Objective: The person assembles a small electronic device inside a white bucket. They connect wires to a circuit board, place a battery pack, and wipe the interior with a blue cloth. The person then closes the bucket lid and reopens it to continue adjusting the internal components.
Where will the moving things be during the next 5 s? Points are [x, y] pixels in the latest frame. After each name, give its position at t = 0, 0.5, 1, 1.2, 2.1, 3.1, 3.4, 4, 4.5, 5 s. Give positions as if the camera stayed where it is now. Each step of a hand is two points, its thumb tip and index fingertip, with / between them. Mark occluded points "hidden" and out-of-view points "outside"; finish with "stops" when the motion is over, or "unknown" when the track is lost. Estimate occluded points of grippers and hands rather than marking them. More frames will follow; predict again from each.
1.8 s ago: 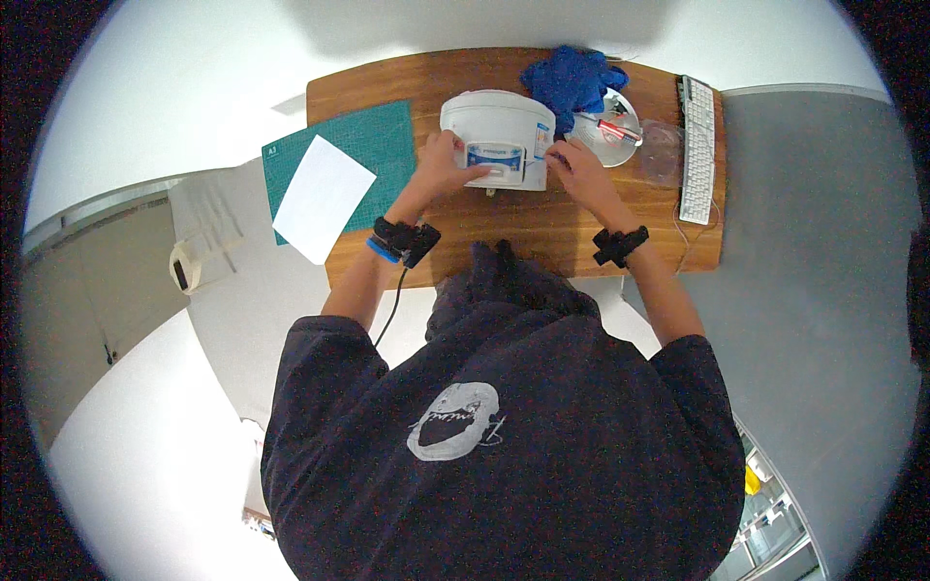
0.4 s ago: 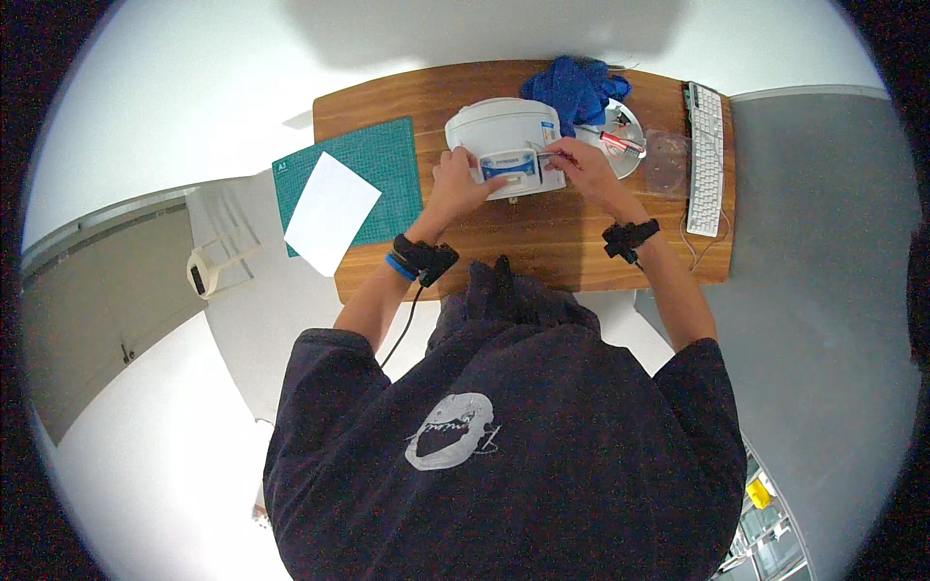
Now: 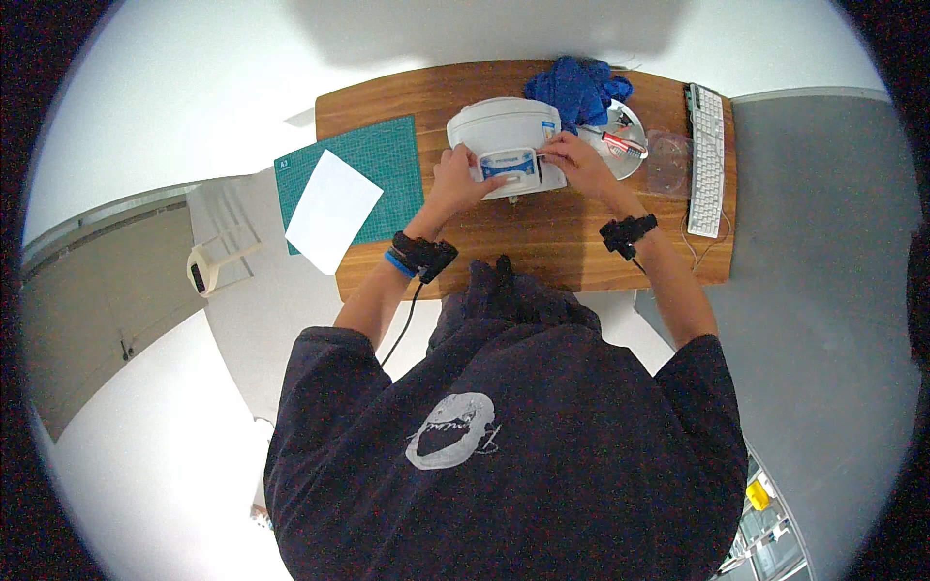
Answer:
left hand: [502, 184]/[471, 163] [501, 184]/[471, 163] [503, 183]/[471, 161] [502, 182]/[472, 161] [502, 196]/[502, 150] [503, 194]/[503, 150] [504, 193]/[502, 149] [510, 196]/[508, 152] [510, 198]/[484, 128] [505, 192]/[466, 120]
right hand: [547, 158]/[539, 151] [545, 153]/[545, 145] [540, 167]/[542, 158] [540, 164]/[545, 156] [541, 192]/[537, 146] [539, 190]/[538, 143] [541, 191]/[532, 146] [542, 187]/[530, 147] [557, 112]/[555, 130] [524, 124]/[544, 138]

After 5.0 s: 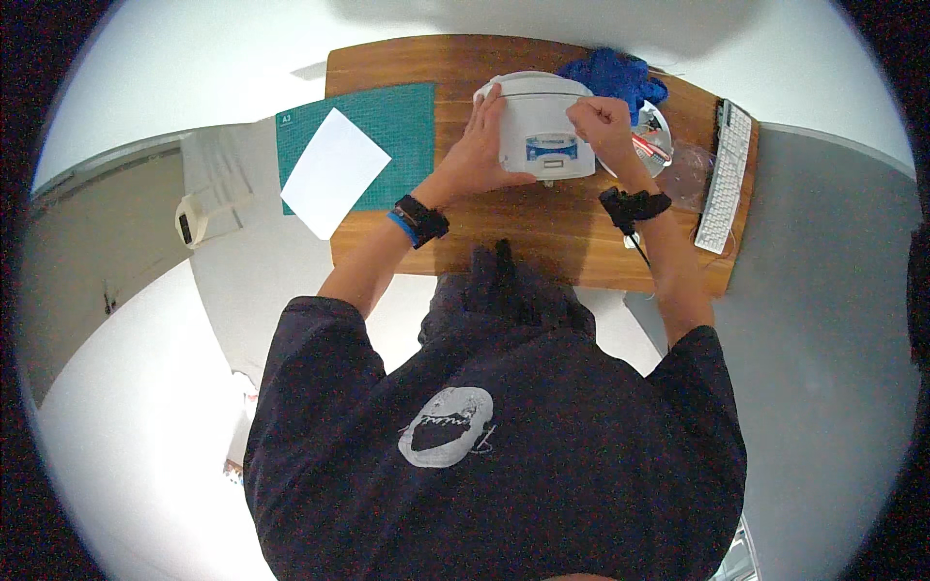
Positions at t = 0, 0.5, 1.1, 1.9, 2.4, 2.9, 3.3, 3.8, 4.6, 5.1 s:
white bucket-shaped rice cooker: [538, 126] [537, 126] [536, 126] [515, 143] [523, 152] [486, 116] stops
red-handled screwdriver: [647, 147] [647, 147] [647, 147] [647, 147] [647, 147] [647, 147] [647, 147] [647, 147] [651, 142] [638, 172]
small round white cap: [631, 241] [631, 241] [631, 241] [631, 241] [631, 241] [631, 241] [621, 223] [587, 170] stops
left hand: [529, 178]/[501, 95] [536, 146]/[494, 79] [527, 140]/[489, 75] [481, 129]/[468, 106] [465, 135]/[468, 105] [427, 127]/[418, 114] [432, 134]/[421, 127] [448, 127]/[433, 90] [502, 165]/[495, 109] [500, 167]/[492, 111]
right hand: [564, 111]/[581, 129] [551, 138]/[581, 84] [548, 137]/[579, 85] [565, 132]/[552, 106] [582, 143]/[579, 135] [612, 212]/[630, 202] [609, 218]/[618, 206] [574, 176]/[585, 150] [621, 146]/[635, 129] [628, 174]/[641, 167]

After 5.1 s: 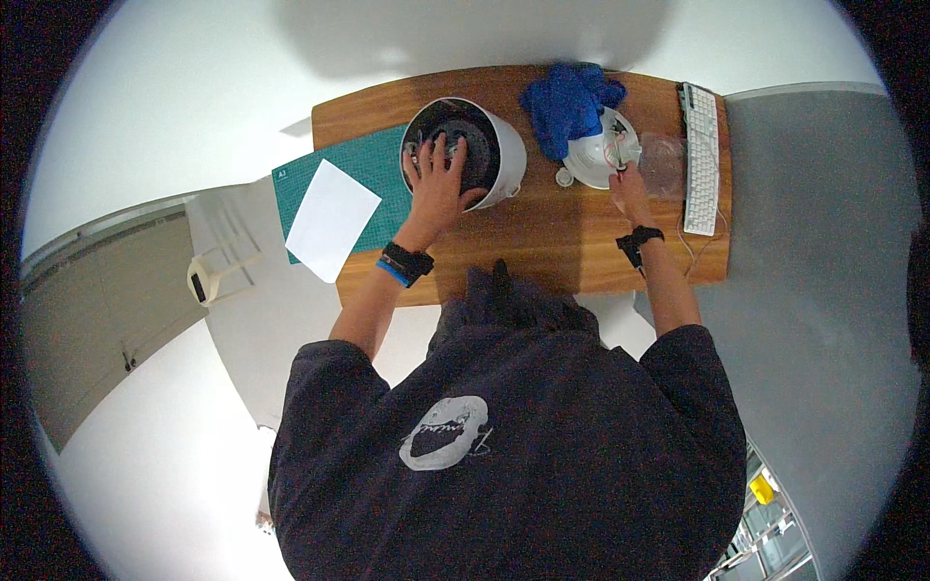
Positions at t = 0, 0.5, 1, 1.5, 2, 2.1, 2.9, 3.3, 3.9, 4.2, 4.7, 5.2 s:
white bucket-shaped rice cooker: [461, 153] [470, 153] [468, 150] [466, 155] [469, 160] [475, 158] [469, 167] [469, 173] [481, 178] stops
red-handled screwdriver: [618, 174] [621, 220] hidden hidden hidden hidden [631, 208] stops
left hand: [481, 191]/[464, 140] [494, 187]/[478, 140] [444, 167]/[443, 141] [426, 170]/[422, 152] [445, 169]/[432, 151] [443, 167]/[433, 151] [439, 178]/[433, 172] [453, 188]/[441, 175] [454, 199]/[452, 186] [456, 209]/[457, 199] [451, 203]/[447, 193] [446, 202]/[445, 191]
right hand: [610, 178]/[622, 169] [626, 194]/[636, 195] [597, 174]/[599, 154] [591, 178]/[598, 155] [599, 189]/[602, 175] [599, 189]/[601, 176] [552, 181]/[548, 170] [488, 187]/[480, 171] [478, 206]/[479, 192] [480, 205]/[482, 195] [480, 198]/[478, 194] [553, 169]/[548, 157]

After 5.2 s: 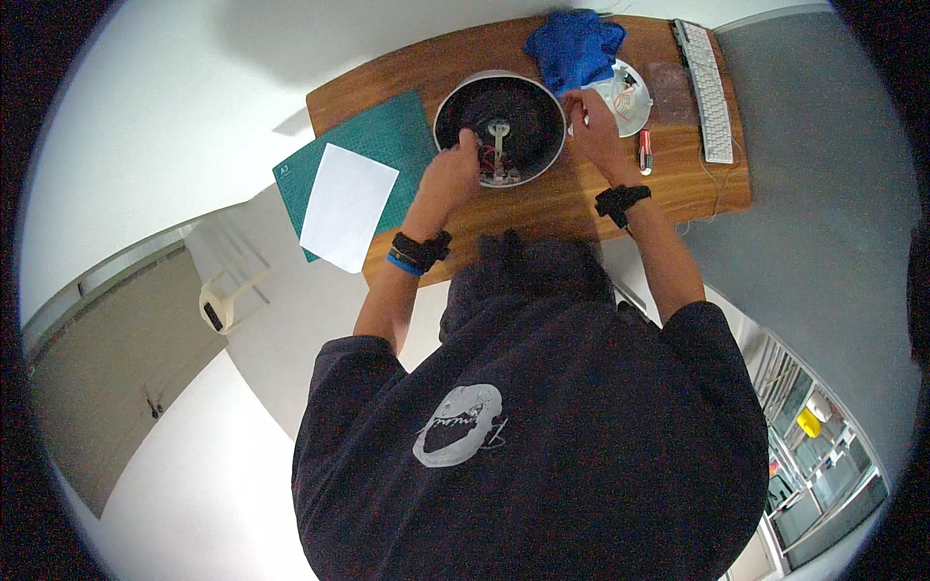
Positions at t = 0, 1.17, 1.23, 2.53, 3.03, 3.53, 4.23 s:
white bucket-shaped rice cooker: [500, 128] [494, 128] [494, 128] [538, 116] [536, 121] [533, 125] [551, 126]
blue cloth: [574, 46] [596, 33] [595, 46] [521, 82] [509, 99] [527, 87] [537, 103]
left hand: [467, 158]/[464, 147] [451, 143]/[447, 116] [444, 130]/[433, 94] [494, 129]/[480, 100] [494, 145]/[486, 138] [510, 78]/[506, 94] [515, 76]/[506, 92]
right hand: [570, 109]/[563, 97] [631, 38]/[636, 24] [644, 44]/[648, 27] [528, 95]/[544, 69] [541, 119]/[530, 84] [536, 140]/[524, 92] [545, 129]/[557, 84]

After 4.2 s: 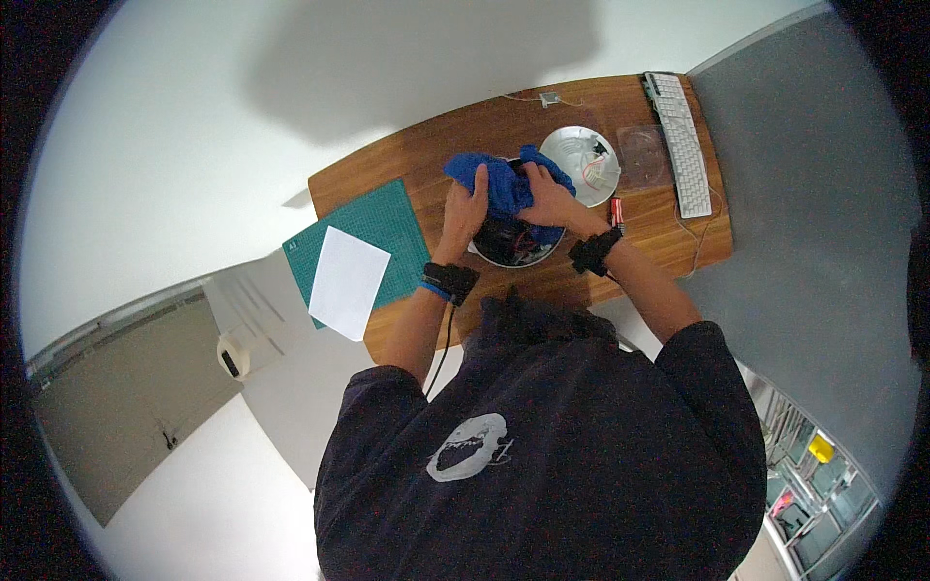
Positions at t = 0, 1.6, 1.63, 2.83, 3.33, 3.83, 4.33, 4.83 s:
white bucket-shaped rice cooker: [516, 214] [506, 207] [506, 206] [495, 197] [494, 195] [483, 181] [496, 180] [498, 175]
blue cloth: [509, 184] [482, 167] [481, 165] [471, 157] [475, 155] [486, 135] [501, 137] [510, 126]
left hand: [480, 168]/[477, 179] [457, 162]/[457, 187] [457, 160]/[459, 186] [464, 216]/[448, 183] [461, 212]/[446, 178] [476, 191]/[448, 159] [469, 185]/[461, 145] [465, 178]/[460, 140]
right hand: [516, 211]/[526, 165] [498, 198]/[513, 163] [495, 202]/[505, 166] [492, 204]/[480, 172] [496, 200]/[486, 168] [501, 178]/[501, 146] [517, 166]/[503, 136] [505, 164]/[499, 129]

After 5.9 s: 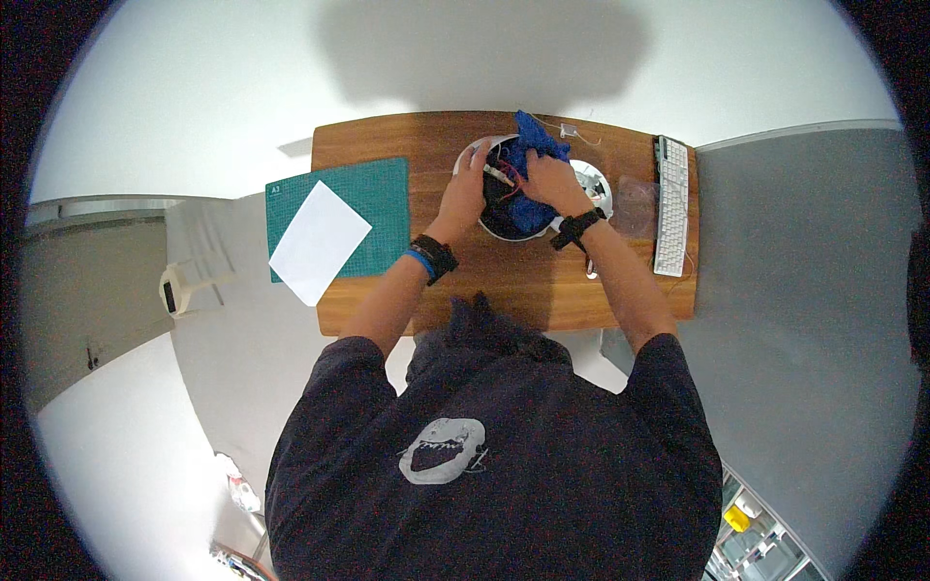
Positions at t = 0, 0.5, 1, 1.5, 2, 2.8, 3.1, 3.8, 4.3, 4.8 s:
blue cloth: [535, 155] [527, 158] [528, 158] [538, 169] [522, 168] [523, 219] [529, 207] [517, 200] stops
left hand: [476, 184]/[485, 143] [471, 185]/[474, 146] [474, 189]/[478, 151] [481, 183]/[479, 150] [475, 179]/[471, 143] [477, 186]/[475, 153] [482, 186]/[469, 156] [488, 148]/[489, 145] stops
right hand: [515, 178]/[531, 159] [515, 178]/[529, 161] [513, 189]/[513, 158] [517, 178]/[521, 156] [503, 177]/[503, 155] [520, 176]/[540, 186] [517, 190]/[544, 179] [507, 192]/[493, 170] [513, 183]/[513, 165] [508, 184]/[491, 165]

